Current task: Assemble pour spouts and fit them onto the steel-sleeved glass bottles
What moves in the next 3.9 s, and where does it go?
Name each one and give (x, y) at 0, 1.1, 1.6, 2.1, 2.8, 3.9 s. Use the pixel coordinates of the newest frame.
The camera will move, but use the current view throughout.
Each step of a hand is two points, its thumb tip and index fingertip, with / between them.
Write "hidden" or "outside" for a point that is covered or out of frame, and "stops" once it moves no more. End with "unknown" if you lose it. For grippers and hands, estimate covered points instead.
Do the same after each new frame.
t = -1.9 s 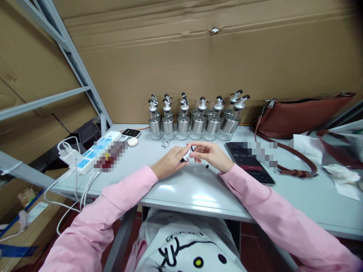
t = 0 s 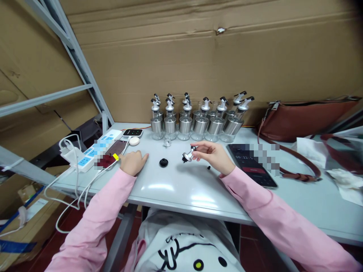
left hand: (147, 154)/(139, 158) (197, 159)/(197, 142) (196, 159)/(193, 142) (197, 165)/(195, 147) (197, 166)/(197, 145) (188, 159)/(195, 148)
right hand: (192, 154)/(190, 147) (194, 150)/(196, 145) (196, 149)/(193, 143) (199, 157)/(191, 153) (195, 156)/(191, 155) (193, 152)/(190, 148)

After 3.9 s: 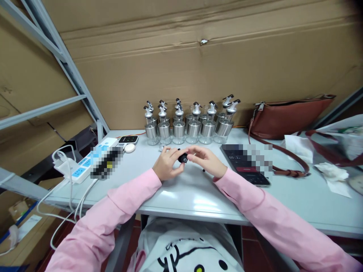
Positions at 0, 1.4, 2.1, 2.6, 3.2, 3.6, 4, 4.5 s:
silver pour spout with black lever and stopper: (184, 158) (200, 103) (221, 63) (237, 31) (206, 132) (204, 137) (201, 120) (192, 133)
steel-sleeved glass bottle: hidden hidden hidden (214, 71) (191, 155) (188, 158) stops
left hand: (182, 163)/(188, 152) (181, 161)/(189, 152) (183, 164)/(191, 161) (178, 156)/(179, 145) (193, 174)/(182, 141) (192, 169)/(183, 144) (190, 168)/(186, 147) (190, 168)/(186, 147)
right hand: (186, 156)/(184, 152) (199, 108)/(195, 98) unknown

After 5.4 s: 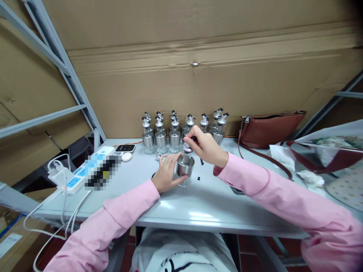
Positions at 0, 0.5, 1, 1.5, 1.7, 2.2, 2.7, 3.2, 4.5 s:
silver pour spout with black lever and stopper: (188, 146) (213, 117) (200, 113) stops
steel-sleeved glass bottle: (185, 167) (205, 138) (199, 131) stops
silver pour spout body: (158, 157) (158, 157) (159, 157) (159, 157) (159, 156) (164, 153) (179, 166) (183, 169) (184, 168)
left hand: (187, 175)/(181, 153) (174, 163)/(174, 149) (158, 157)/(159, 152) (158, 156)/(156, 153) (164, 159)/(159, 154) (167, 160)/(164, 153) (183, 174)/(178, 167) (184, 178)/(180, 170) (185, 181)/(186, 173)
right hand: (186, 138)/(189, 140) (211, 109)/(213, 109) (202, 117)/(202, 116) (206, 129)/(204, 126) (197, 146)/(195, 147) (196, 159)/(193, 160) (187, 167)/(184, 166) (189, 165)/(183, 163) (188, 163)/(184, 163)

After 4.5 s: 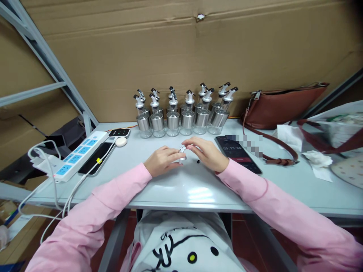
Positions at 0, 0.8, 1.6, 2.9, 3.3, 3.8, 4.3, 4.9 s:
small black spout cap: (198, 161) (191, 157) (187, 144) (187, 146) (188, 147) (189, 150) (189, 151) (186, 149)
right hand: (187, 147)/(182, 147) (191, 160)/(192, 159) (187, 147)/(186, 144) (187, 150)/(189, 143) (190, 147)/(183, 142) (189, 150)/(182, 143) (190, 152)/(186, 143) (185, 155)/(182, 151)

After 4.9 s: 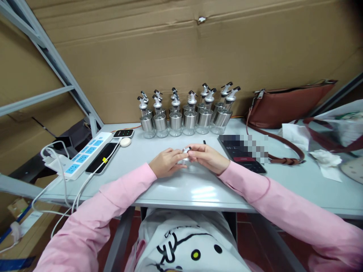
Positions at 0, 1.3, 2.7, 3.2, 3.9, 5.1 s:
silver pour spout body: (186, 155) (186, 157) (186, 152) (184, 154) (183, 152) (189, 145)
small black spout cap: (189, 149) (187, 150) (187, 146) (186, 148) (183, 146) (197, 140)
left hand: (186, 168)/(190, 156) (180, 165)/(183, 156) (180, 158)/(175, 145) (184, 165)/(184, 154) (183, 163)/(187, 158) (174, 150)/(176, 146)
right hand: (188, 154)/(185, 151) (187, 152)/(187, 154) (187, 147)/(186, 148) (188, 149)/(185, 150) (186, 152)/(185, 153) (191, 146)/(195, 144)

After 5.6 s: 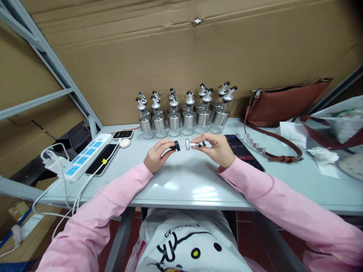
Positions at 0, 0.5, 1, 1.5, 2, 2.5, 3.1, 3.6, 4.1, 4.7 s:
silver pour spout body: (189, 145) (187, 148) (187, 148) (186, 150) (186, 151) (197, 159) (191, 149) (189, 146) (187, 147) (187, 149)
round black stopper: (176, 146) (178, 148) (178, 148) (179, 150) (181, 151) (197, 166) (186, 148) (184, 147) (185, 150) (186, 152)
left hand: (173, 151)/(175, 145) (175, 153)/(178, 147) (175, 153)/(178, 147) (175, 154)/(179, 148) (176, 156)/(180, 151) (193, 170)/(199, 165) (180, 153)/(187, 148) (183, 152)/(182, 144) (184, 156)/(183, 146) (183, 159)/(185, 148)
right hand: (191, 147)/(195, 146) (188, 151)/(192, 149) (189, 152)/(192, 149) (188, 153)/(192, 151) (187, 154)/(192, 153) (186, 160)/(188, 163) (186, 155)/(183, 147) (186, 153)/(179, 141) (188, 155)/(179, 143) (189, 159)/(184, 147)

